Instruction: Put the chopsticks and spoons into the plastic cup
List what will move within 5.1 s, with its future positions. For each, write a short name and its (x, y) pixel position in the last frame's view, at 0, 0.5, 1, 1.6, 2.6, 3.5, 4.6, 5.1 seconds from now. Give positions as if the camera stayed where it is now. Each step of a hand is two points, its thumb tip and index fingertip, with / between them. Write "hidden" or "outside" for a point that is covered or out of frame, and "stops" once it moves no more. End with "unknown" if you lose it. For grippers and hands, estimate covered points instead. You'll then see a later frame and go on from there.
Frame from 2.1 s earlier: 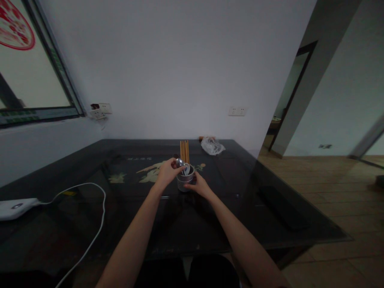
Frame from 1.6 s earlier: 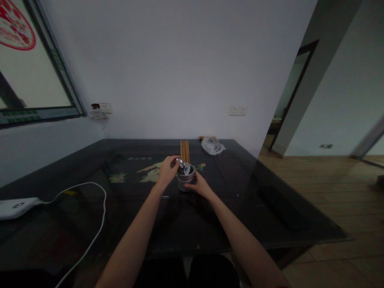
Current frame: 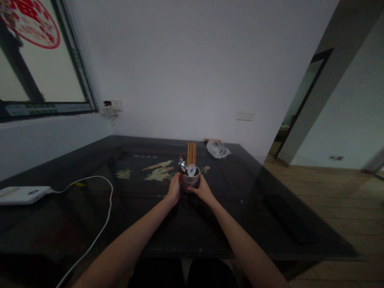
gray plastic cup: (190, 181) (193, 182) (198, 181) (214, 180) (233, 181) stops
left hand: (180, 174)/(185, 173) (184, 176)/(188, 174) (187, 177)/(191, 174) (189, 177)/(194, 177) (190, 179)/(193, 178) (190, 179)/(193, 179) (193, 179)/(198, 175) (195, 181)/(202, 178)
right hand: (188, 189)/(194, 171) (188, 187)/(196, 174) (192, 185)/(197, 173) (209, 184)/(214, 173) (228, 183)/(236, 174) (229, 183)/(235, 173) (191, 180)/(187, 173) (193, 181)/(185, 177)

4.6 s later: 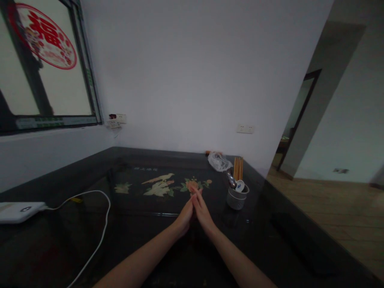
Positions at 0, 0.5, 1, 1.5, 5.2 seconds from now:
left hand: (195, 195)/(201, 191) (198, 198)/(205, 195) stops

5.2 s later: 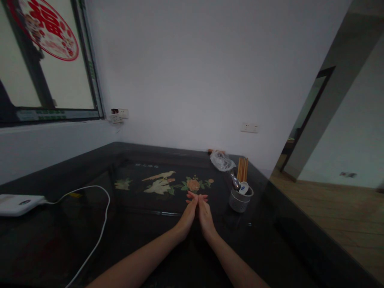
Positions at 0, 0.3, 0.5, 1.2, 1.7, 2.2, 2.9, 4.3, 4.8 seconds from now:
right hand: (200, 196)/(189, 193) (199, 198)/(186, 195) (198, 198)/(186, 195) (191, 199)/(184, 193) stops

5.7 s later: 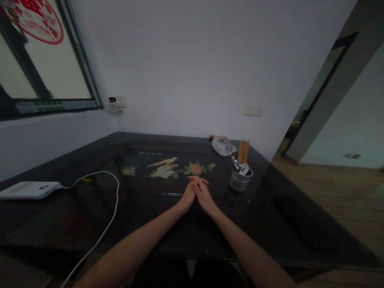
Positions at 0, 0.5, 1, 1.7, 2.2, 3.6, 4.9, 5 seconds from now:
gray plastic cup: (240, 181) (240, 181) (240, 181) (240, 181) (240, 181) (232, 179) (199, 184) (199, 185)
left hand: (198, 176)/(207, 183) (198, 176)/(208, 183) (199, 177)/(207, 179) (195, 174)/(199, 175) (197, 175)/(200, 178) (199, 177)/(201, 179) (198, 174)/(197, 171) (198, 174)/(196, 171)
right hand: (193, 182)/(188, 177) (193, 182)/(188, 177) (195, 181)/(190, 174) (221, 169)/(219, 163) (270, 174)/(270, 171) (242, 172)/(238, 175) (208, 178)/(205, 177) (208, 178)/(205, 177)

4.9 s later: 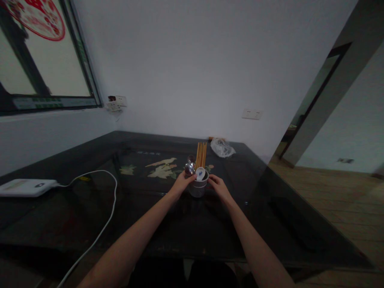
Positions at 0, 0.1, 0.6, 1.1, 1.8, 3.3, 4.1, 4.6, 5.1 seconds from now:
metal spoon: (190, 168) (190, 168) (189, 167) (189, 166) (189, 166) (154, 165) (154, 172) (152, 171) (147, 179)
left hand: (197, 175)/(195, 172) (197, 175)/(195, 172) (197, 174)/(192, 169) (195, 174)/(192, 170) (193, 172)/(192, 171) (157, 168)/(156, 167) (151, 175)/(151, 175) (152, 175)/(150, 174) (172, 170)/(174, 169)
right hand: (207, 179)/(204, 178) (207, 179)/(204, 177) (207, 185)/(204, 177) (195, 195)/(199, 174) stops

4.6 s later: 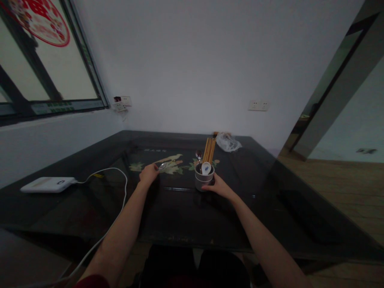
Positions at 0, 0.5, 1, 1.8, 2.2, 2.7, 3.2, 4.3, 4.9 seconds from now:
metal spoon: (159, 167) (155, 174) (155, 174) (155, 174) (155, 174) (155, 174) (155, 174) hidden hidden
metal spoon: (199, 156) (199, 156) (200, 157) (202, 158) (203, 157) (194, 148) (153, 148) (164, 168) (164, 168)
wooden chopsticks: (206, 151) (206, 151) (206, 151) (206, 151) (207, 153) (198, 149) (159, 155) (160, 183) (161, 182)
left hand: (159, 171)/(158, 170) (178, 165)/(179, 164) (202, 160)/(205, 164) (207, 162)/(205, 166) (207, 160)/(202, 167) (201, 149)/(202, 152) (161, 149)/(163, 151) (167, 171)/(166, 171) (166, 171)/(164, 168)

